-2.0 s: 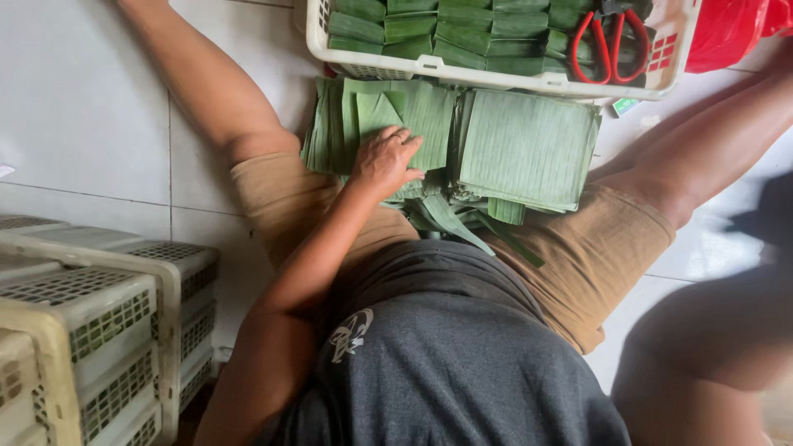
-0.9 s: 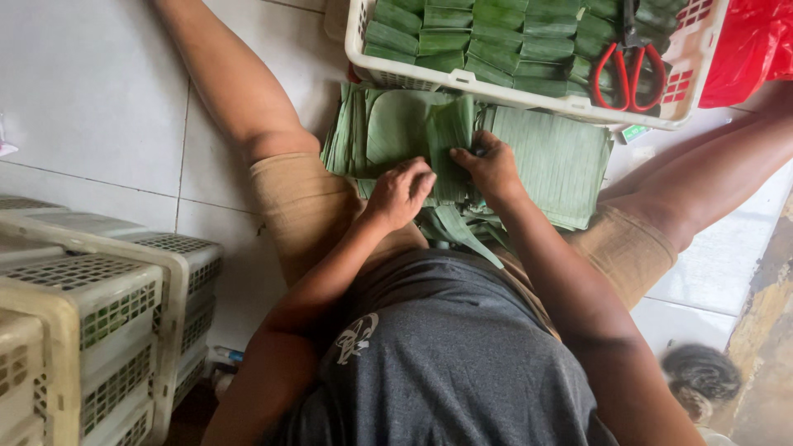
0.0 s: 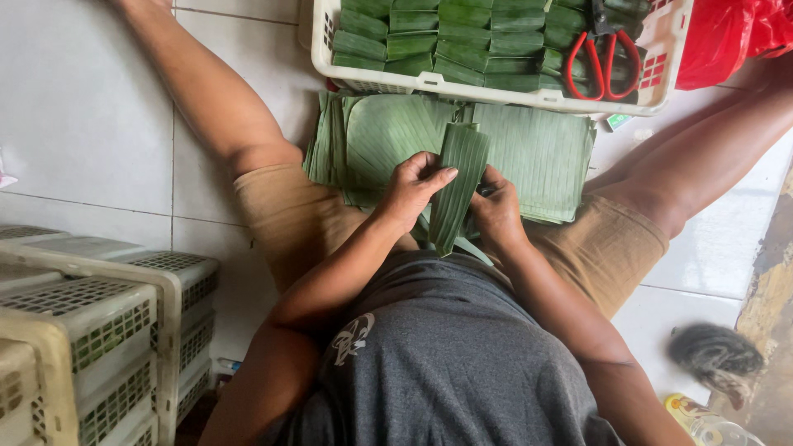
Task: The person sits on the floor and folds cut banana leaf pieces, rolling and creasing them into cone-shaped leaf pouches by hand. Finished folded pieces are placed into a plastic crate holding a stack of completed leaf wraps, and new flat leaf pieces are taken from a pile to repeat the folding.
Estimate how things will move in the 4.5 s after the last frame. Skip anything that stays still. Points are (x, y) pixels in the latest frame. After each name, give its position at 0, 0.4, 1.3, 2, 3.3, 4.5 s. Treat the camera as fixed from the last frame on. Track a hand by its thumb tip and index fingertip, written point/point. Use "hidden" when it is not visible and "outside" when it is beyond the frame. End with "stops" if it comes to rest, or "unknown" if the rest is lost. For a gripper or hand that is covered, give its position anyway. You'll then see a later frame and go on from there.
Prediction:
banana leaf piece: (456, 183) (441, 180) (433, 179) (447, 163) (458, 194) (508, 151)
small dark green leaf roll: hidden hidden (513, 48) (456, 183) hidden hidden
small teal and black stapler: (487, 190) hidden hidden hidden hidden (542, 152)
left hand: (452, 170)/(449, 169) (436, 163)/(429, 169) (424, 161)/(423, 169) (444, 171)/(448, 164) (444, 198)/(457, 195) (464, 163)/(460, 162)
right hand: (457, 184)/(458, 175) (496, 142)/(497, 128) (523, 62)/(531, 40) (476, 208)/(466, 198) (454, 232)/(457, 214) (513, 148)/(517, 143)

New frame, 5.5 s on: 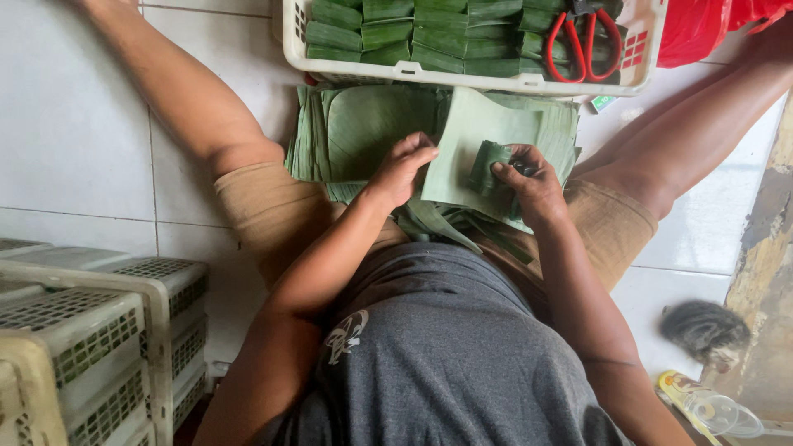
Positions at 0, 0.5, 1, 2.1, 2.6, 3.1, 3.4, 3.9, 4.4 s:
rectangular banana leaf sheet: (477, 142) (461, 174) (444, 185) (444, 179) (443, 214) (437, 231) (438, 233) (441, 231) (443, 227)
small teal and black stapler: (523, 167) (497, 176) (488, 186) hidden hidden hidden hidden hidden hidden
left hand: (441, 148)/(440, 149) (447, 176)/(439, 152) (454, 190)/(450, 170) (442, 183)/(439, 152) (447, 194)/(445, 165) (434, 187)/(442, 180) (436, 187)/(439, 179) (439, 184)/(441, 183) (444, 175)/(453, 177)
right hand: (496, 166)/(502, 154) (465, 174)/(472, 163) (465, 183)/(459, 176) (456, 191)/(461, 171) (453, 177)/(458, 172) (463, 182)/(461, 176) (452, 196)/(452, 185) (459, 195)/(455, 188) (466, 178)/(468, 177)

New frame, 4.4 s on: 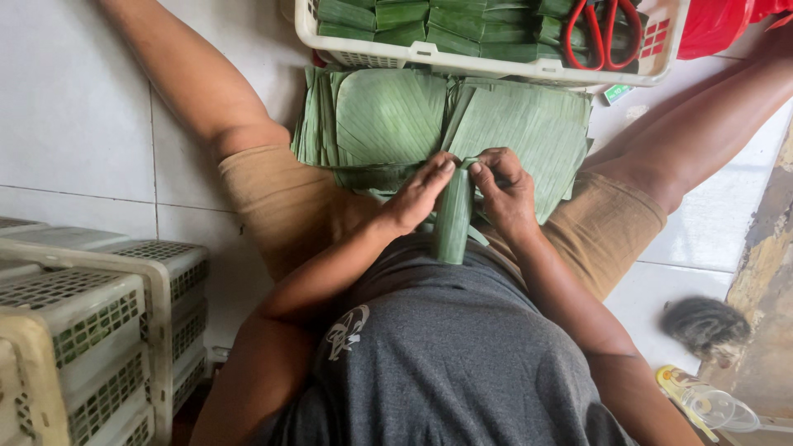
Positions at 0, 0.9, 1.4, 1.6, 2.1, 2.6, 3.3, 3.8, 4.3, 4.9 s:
rectangular banana leaf sheet: (454, 214) (421, 234) (420, 237) (419, 230) (444, 170) (459, 213) (450, 238) (450, 236) (450, 242) (449, 212)
small teal and black stapler: hidden (466, 215) (460, 213) (464, 210) (511, 183) (501, 196) hidden hidden hidden hidden
left hand: (452, 164)/(461, 166) (448, 193)/(444, 194) (450, 198)/(444, 198) (445, 186)/(444, 194) (399, 141)/(441, 146) (465, 212)/(463, 176) (452, 210)/(456, 206) (438, 202)/(447, 203) (459, 223)/(449, 206) (441, 180)/(456, 187)
right hand: (474, 167)/(476, 166) (451, 231)/(461, 186) (448, 226)/(467, 203) (452, 217)/(461, 185) (486, 188)/(498, 152) (480, 200)/(486, 184) (466, 216)/(466, 202) (462, 222)/(461, 209) (463, 218)/(469, 210) (478, 186)/(479, 188)

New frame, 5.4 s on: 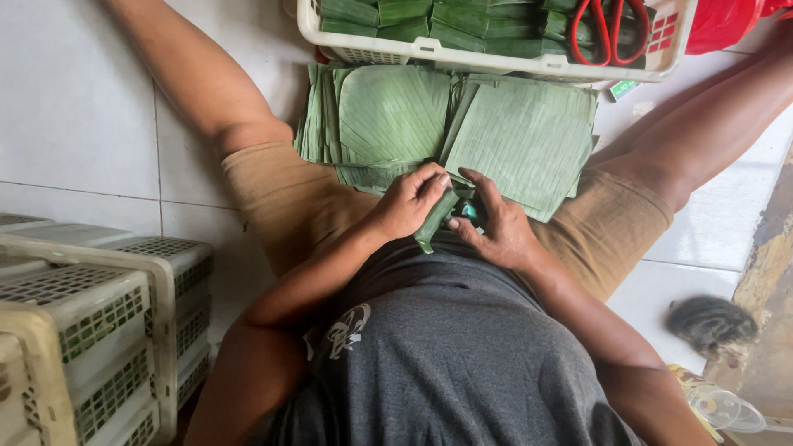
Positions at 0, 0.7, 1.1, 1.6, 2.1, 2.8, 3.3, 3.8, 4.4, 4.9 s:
rectangular banana leaf sheet: (435, 218) (427, 228) (392, 190) hidden hidden hidden hidden hidden hidden hidden
rounded banana leaf sheet: (392, 114) (392, 114) (392, 114) (392, 114) (399, 115) (432, 107) (445, 152) (444, 158) (442, 156) (457, 166)
small dark green leaf roll: hidden hidden hidden hidden hidden hidden hidden hidden (505, 57) (471, 137)
small teal and black stapler: (470, 211) (455, 209) (470, 195) (482, 176) (495, 159) (513, 135) hidden hidden hidden hidden
left hand: (445, 180)/(447, 185) (444, 190)/(438, 192) (383, 161)/(396, 159) outside (405, 128)/(400, 92) (389, 122)/(395, 105) (437, 150)/(439, 143) (437, 147)/(440, 156) (436, 141)/(431, 157) (449, 139)/(462, 138)
right hand: (456, 222)/(466, 180) (442, 220)/(465, 199) (455, 201)/(466, 179) (477, 180)/(473, 165) (428, 115)/(432, 92) (484, 129)/(488, 128) (466, 188)/(468, 156) (503, 105)/(503, 93) (511, 77)/(503, 56) (492, 158)/(473, 118)

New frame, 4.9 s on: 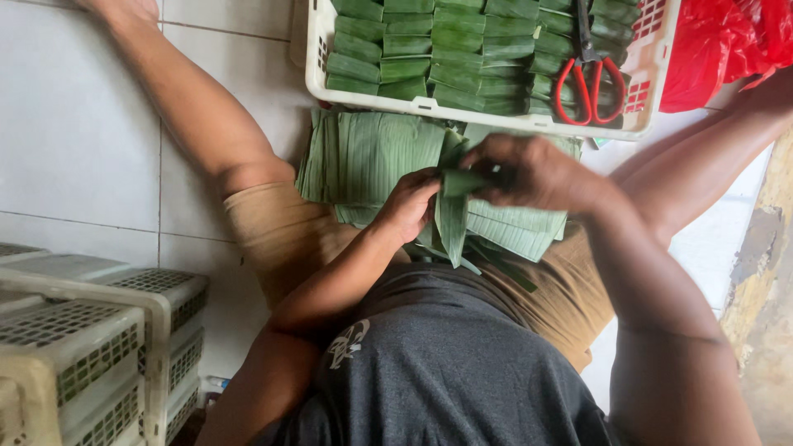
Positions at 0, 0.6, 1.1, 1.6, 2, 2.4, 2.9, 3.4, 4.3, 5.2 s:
rounded banana leaf sheet: (451, 204) (454, 193) (455, 200) (451, 215) (446, 227) (485, 195) (486, 202) hidden hidden hidden
small dark green leaf roll: (465, 182) (454, 216) hidden hidden hidden hidden hidden hidden hidden hidden
rectangular banana leaf sheet: (511, 213) (511, 213) (511, 213) (511, 213) (511, 213) (511, 213) (510, 201) (494, 209) (452, 234) (456, 258)
small teal and black stapler: hidden hidden hidden hidden hidden (520, 193) (521, 199) (502, 193) (483, 227) hidden
left hand: (444, 178)/(456, 178) (448, 195)/(455, 193) (456, 214)/(463, 206) (435, 203)/(452, 197) (453, 234)/(452, 223) (459, 181)/(448, 188) (447, 163)/(438, 169) (443, 174)/(457, 168) (455, 207)/(453, 199) (452, 219)/(450, 195)
right hand: (485, 202)/(467, 164) (473, 230)/(470, 213) (469, 216)/(487, 204) (461, 238)/(465, 212) (460, 244)/(461, 213) (494, 197)/(500, 183) (492, 201)/(494, 190) (477, 186)/(482, 179) (463, 225)/(460, 202) (466, 217)/(472, 201)

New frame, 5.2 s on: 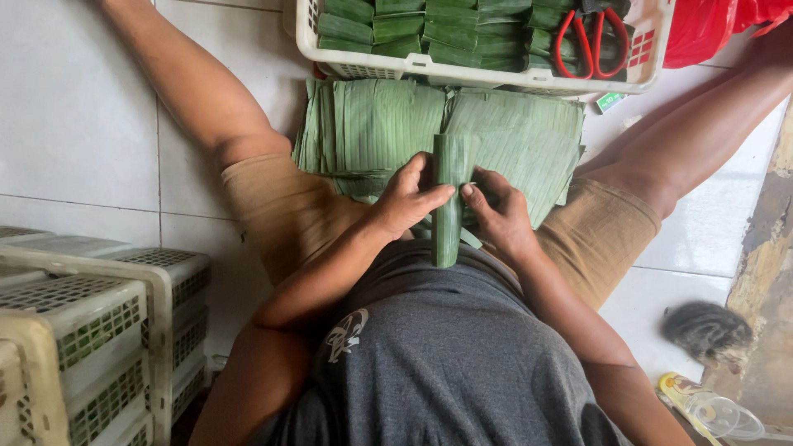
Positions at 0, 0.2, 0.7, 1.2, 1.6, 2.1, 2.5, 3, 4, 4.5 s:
rectangular banana leaf sheet: (449, 198) (456, 205) (452, 227) (457, 225) (457, 231) (455, 220) (427, 231) (417, 244) (429, 206) (450, 205)
small teal and black stapler: hidden hidden hidden hidden hidden hidden hidden (463, 224) (494, 186) (488, 207)
left hand: (452, 189)/(450, 166) (458, 187)/(459, 167) (452, 183)/(459, 175) (453, 175)/(461, 175) (465, 188)/(464, 181) (455, 168)/(469, 181) (446, 182)/(449, 190) (453, 202)/(443, 199) (412, 163)/(446, 162) (455, 210)/(450, 170)
right hand: (466, 188)/(472, 172) (465, 174)/(463, 166) (477, 183)/(474, 179) (477, 192)/(476, 184) (479, 195)/(478, 188) (488, 175)/(489, 177) (463, 215)/(455, 198) (446, 237)/(460, 202) (472, 190)/(483, 157) (467, 204)/(470, 199)

